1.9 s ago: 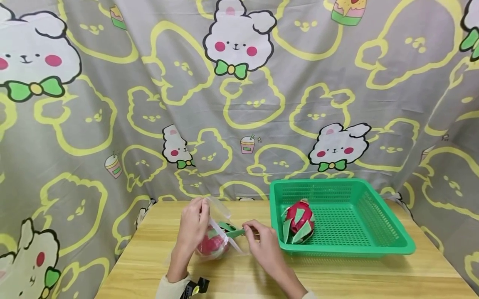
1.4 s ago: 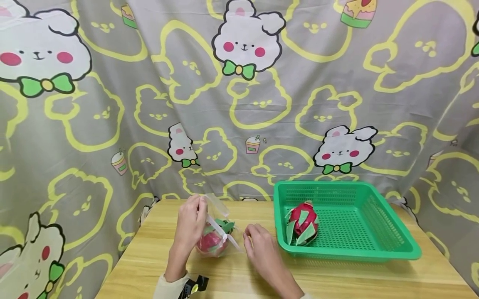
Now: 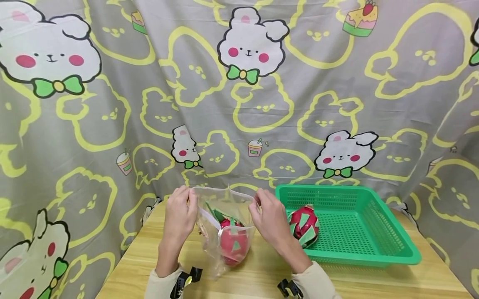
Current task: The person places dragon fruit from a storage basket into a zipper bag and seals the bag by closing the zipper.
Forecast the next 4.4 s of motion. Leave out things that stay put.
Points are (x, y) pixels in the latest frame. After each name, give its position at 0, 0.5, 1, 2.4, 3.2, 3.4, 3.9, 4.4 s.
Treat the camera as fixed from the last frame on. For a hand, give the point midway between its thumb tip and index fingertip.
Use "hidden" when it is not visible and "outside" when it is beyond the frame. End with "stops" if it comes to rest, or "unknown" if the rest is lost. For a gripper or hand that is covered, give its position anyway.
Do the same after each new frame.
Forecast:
left hand: (193, 199) (203, 202) (203, 204) (200, 206) stops
right hand: (256, 205) (254, 204) (247, 195) (256, 195) (256, 195) (260, 192) (282, 191) (295, 193)

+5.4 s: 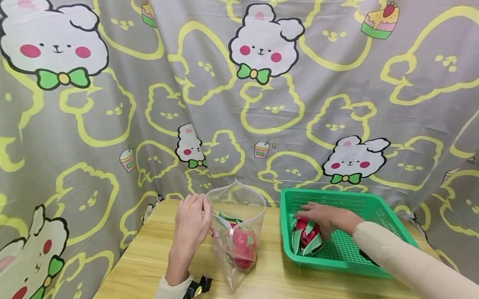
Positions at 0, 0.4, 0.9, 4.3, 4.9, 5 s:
red dragon fruit: (308, 234) (305, 233) (315, 233) hidden (363, 224) (363, 224)

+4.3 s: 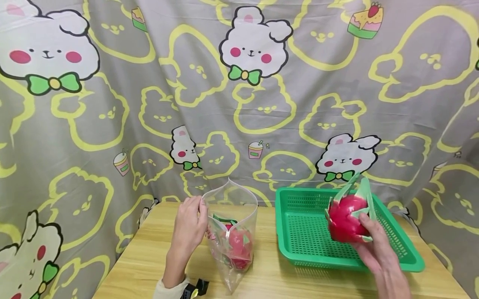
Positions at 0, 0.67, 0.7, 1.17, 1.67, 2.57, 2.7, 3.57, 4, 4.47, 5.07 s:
red dragon fruit: hidden (342, 218) (341, 219) (340, 216) (344, 210) (333, 199) (327, 193) (285, 172) (257, 171) (238, 181) (230, 194)

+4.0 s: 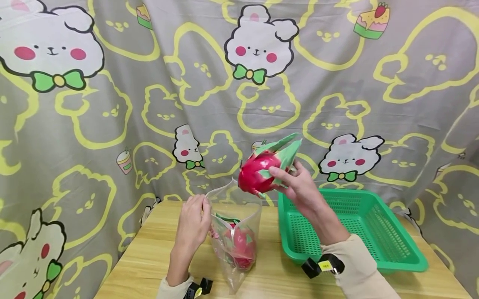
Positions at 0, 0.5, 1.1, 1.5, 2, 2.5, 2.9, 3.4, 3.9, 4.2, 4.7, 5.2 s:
clear zipper bag: (235, 233) (235, 235) (234, 237) (234, 238) (233, 240) (231, 240) (231, 240) (232, 240) (231, 242) (231, 242) stops
red dragon fruit: (263, 171) (244, 180) (235, 193) (235, 198) (234, 208) (235, 216) (235, 223) (234, 230) (233, 235) (232, 238) (232, 242) (230, 243)
right hand: (276, 162) (252, 170) (239, 181) (235, 188) (232, 189) (229, 194) (226, 198) (226, 207) (223, 213) (221, 218) (224, 216) (226, 218)

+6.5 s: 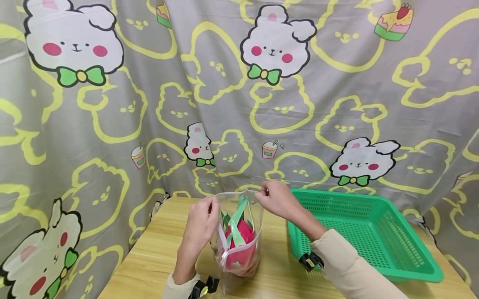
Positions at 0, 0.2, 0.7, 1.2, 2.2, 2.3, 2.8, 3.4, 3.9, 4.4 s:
clear zipper bag: (239, 239) (241, 239) (242, 237) (246, 235) (247, 236) (246, 236) (247, 236) stops
red dragon fruit: (243, 267) (247, 267) (250, 265) (252, 262) (251, 262) (251, 262) (251, 262) (247, 259) stops
red dragon fruit: (239, 242) (241, 241) (240, 240) (241, 238) (242, 239) (241, 239) (239, 237) (235, 235) (236, 229) (237, 229)
left hand: (214, 208) (218, 212) (219, 212) (225, 206) (227, 230) (228, 234) (223, 231) (220, 221) (219, 210) (223, 210)
right hand: (264, 198) (267, 201) (270, 209) (273, 210) (274, 208) (273, 208) (276, 202) (273, 214) (285, 217) (272, 220)

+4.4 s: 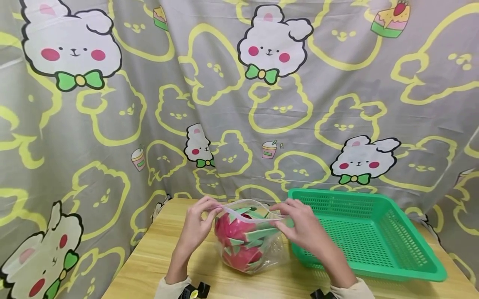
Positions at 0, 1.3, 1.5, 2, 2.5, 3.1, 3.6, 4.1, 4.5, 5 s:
left hand: (222, 210) (220, 211) (221, 211) (223, 211) (217, 211) (206, 216) (210, 213) (209, 214) (211, 213) (214, 214)
right hand: (270, 219) (262, 218) (260, 216) (246, 214) (244, 214) (243, 215) (243, 217) (245, 218) (246, 219) (236, 219)

